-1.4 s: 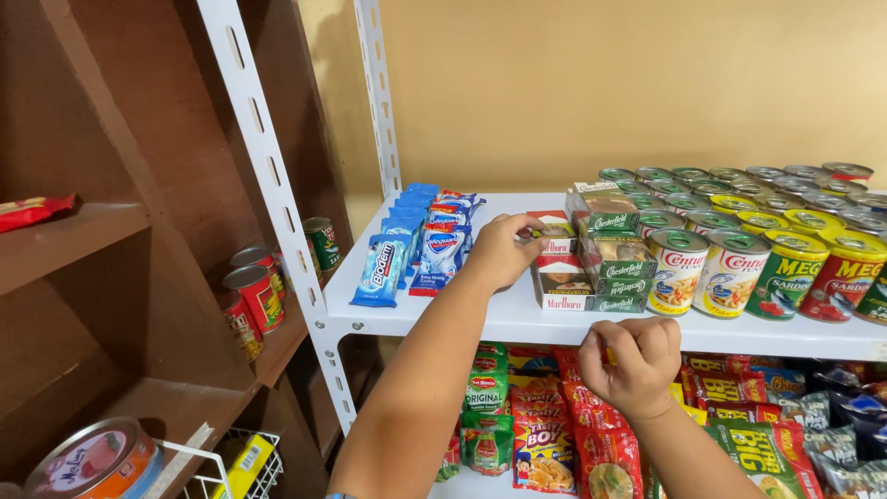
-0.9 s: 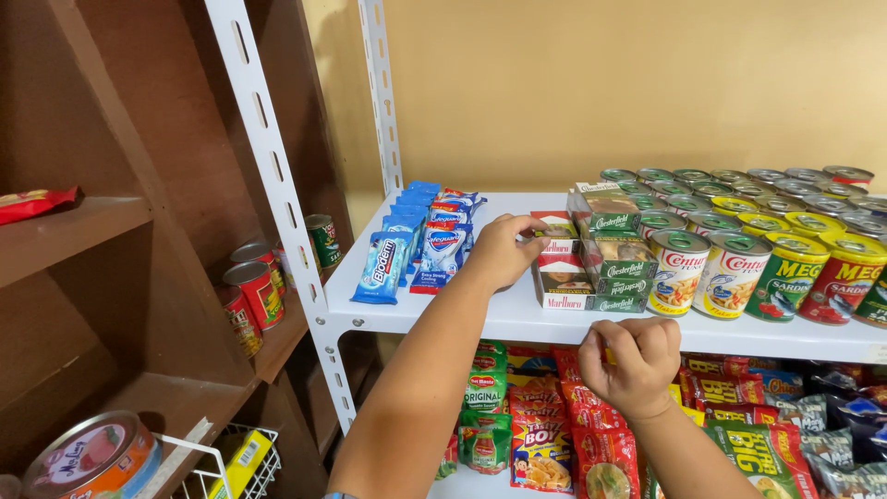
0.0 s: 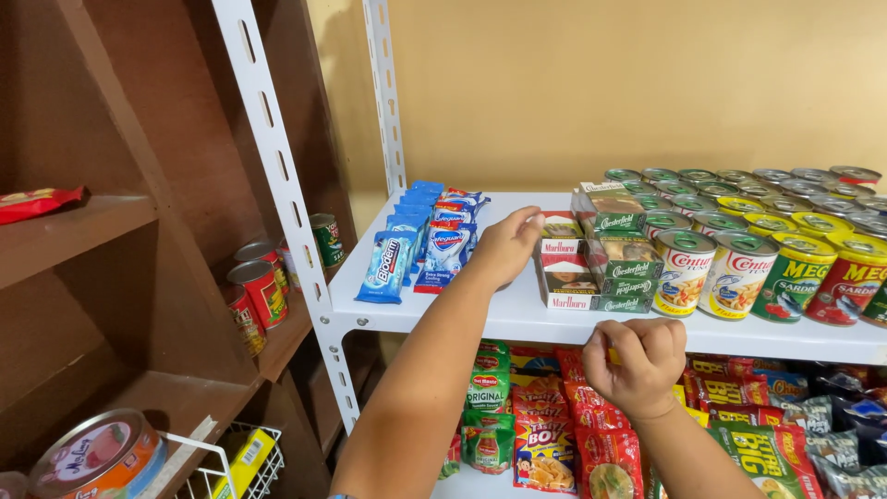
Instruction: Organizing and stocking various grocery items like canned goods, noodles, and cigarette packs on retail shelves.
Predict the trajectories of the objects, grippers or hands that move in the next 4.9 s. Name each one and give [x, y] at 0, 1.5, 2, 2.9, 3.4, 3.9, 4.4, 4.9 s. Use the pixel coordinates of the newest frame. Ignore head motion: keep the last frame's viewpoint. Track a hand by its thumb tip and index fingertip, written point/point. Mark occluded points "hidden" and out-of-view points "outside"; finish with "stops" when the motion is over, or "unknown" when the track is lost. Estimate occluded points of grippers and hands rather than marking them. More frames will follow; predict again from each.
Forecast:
left hand: [542, 222]/[537, 211] [576, 339]/[575, 305] outside outside outside outside outside outside
right hand: [601, 330]/[603, 327] [597, 347]/[600, 339] outside outside outside outside outside outside

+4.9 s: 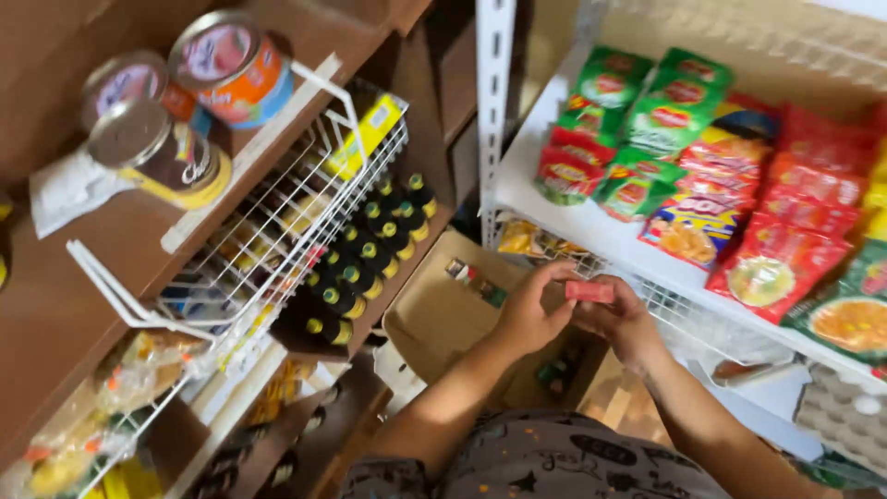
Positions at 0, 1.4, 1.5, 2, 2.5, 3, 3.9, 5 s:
red and white Marlboro cigarette pack: [589, 291] [695, 274] [692, 271] [698, 270] outside outside outside outside
left hand: [573, 294]/[570, 258] [667, 229]/[681, 248] [662, 225]/[682, 248] [667, 223]/[695, 245] outside outside outside outside
right hand: [586, 306]/[587, 285] [712, 304]/[729, 269] [711, 302]/[727, 270] [726, 304]/[745, 273] outside outside outside outside

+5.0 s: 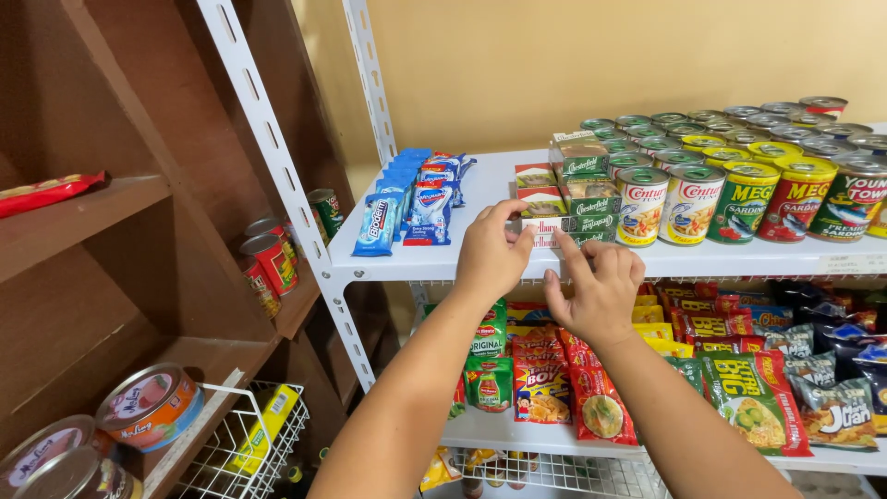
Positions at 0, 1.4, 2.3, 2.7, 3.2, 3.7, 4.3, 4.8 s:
left hand: [534, 229]/[525, 206] [526, 246]/[512, 209] [453, 470]/[438, 443] outside outside outside outside outside
right hand: [550, 269]/[559, 233] [557, 273]/[575, 237] [525, 458]/[517, 417] outside outside outside outside outside/[458, 492]

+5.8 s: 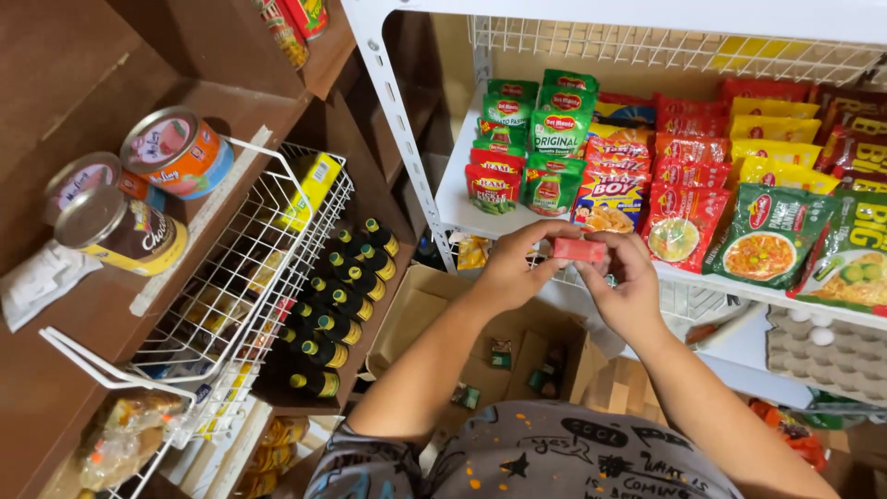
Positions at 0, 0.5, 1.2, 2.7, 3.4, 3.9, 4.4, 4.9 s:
red and white Marlboro cigarette pack: [578, 251] [566, 260] [570, 252] [552, 231] outside outside outside outside
left hand: [564, 262]/[574, 228] [559, 251]/[561, 222] [556, 233]/[558, 223] [526, 200]/[565, 204] [650, 54]/outside outside outside outside
right hand: [577, 265]/[589, 238] [584, 256]/[582, 230] [591, 235]/[577, 224] [566, 267]/[565, 238] [784, 67]/[826, 24] outside outside outside

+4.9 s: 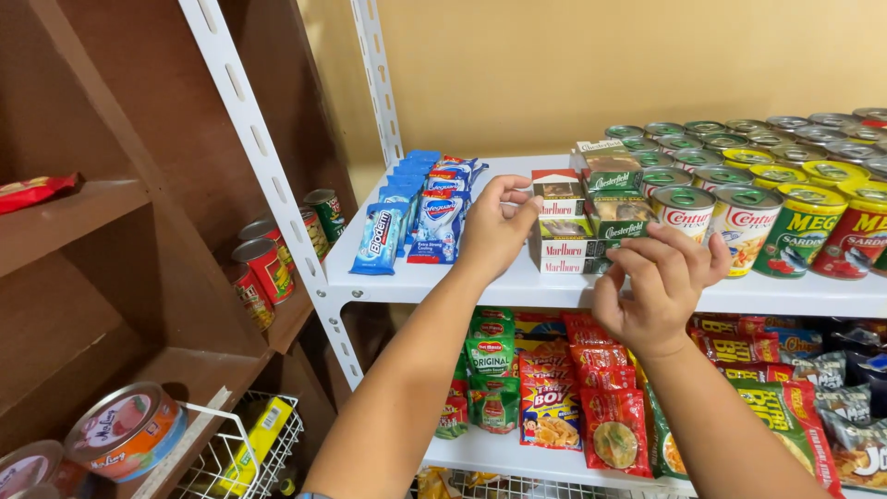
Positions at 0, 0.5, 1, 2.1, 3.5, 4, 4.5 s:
left hand: [540, 202]/[530, 185] [537, 205]/[534, 184] [528, 193]/[529, 184] [525, 282]/[521, 256] outside outside outside
right hand: [619, 264]/[617, 257] [614, 266]/[614, 261] [611, 263]/[612, 259] [613, 281]/[624, 259] outside outside outside

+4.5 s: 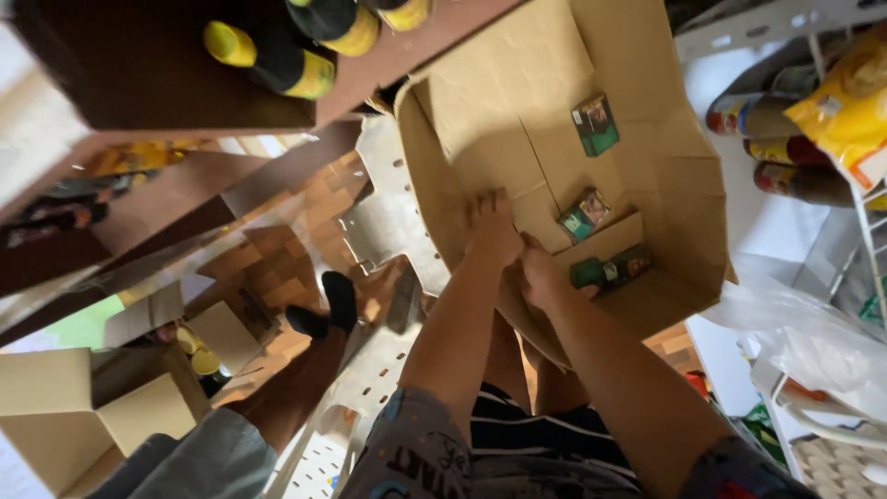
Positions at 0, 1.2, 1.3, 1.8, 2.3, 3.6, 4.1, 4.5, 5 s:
left hand: [516, 236]/[499, 186] outside outside outside outside unknown
right hand: [517, 244]/[510, 229] outside outside outside outside unknown

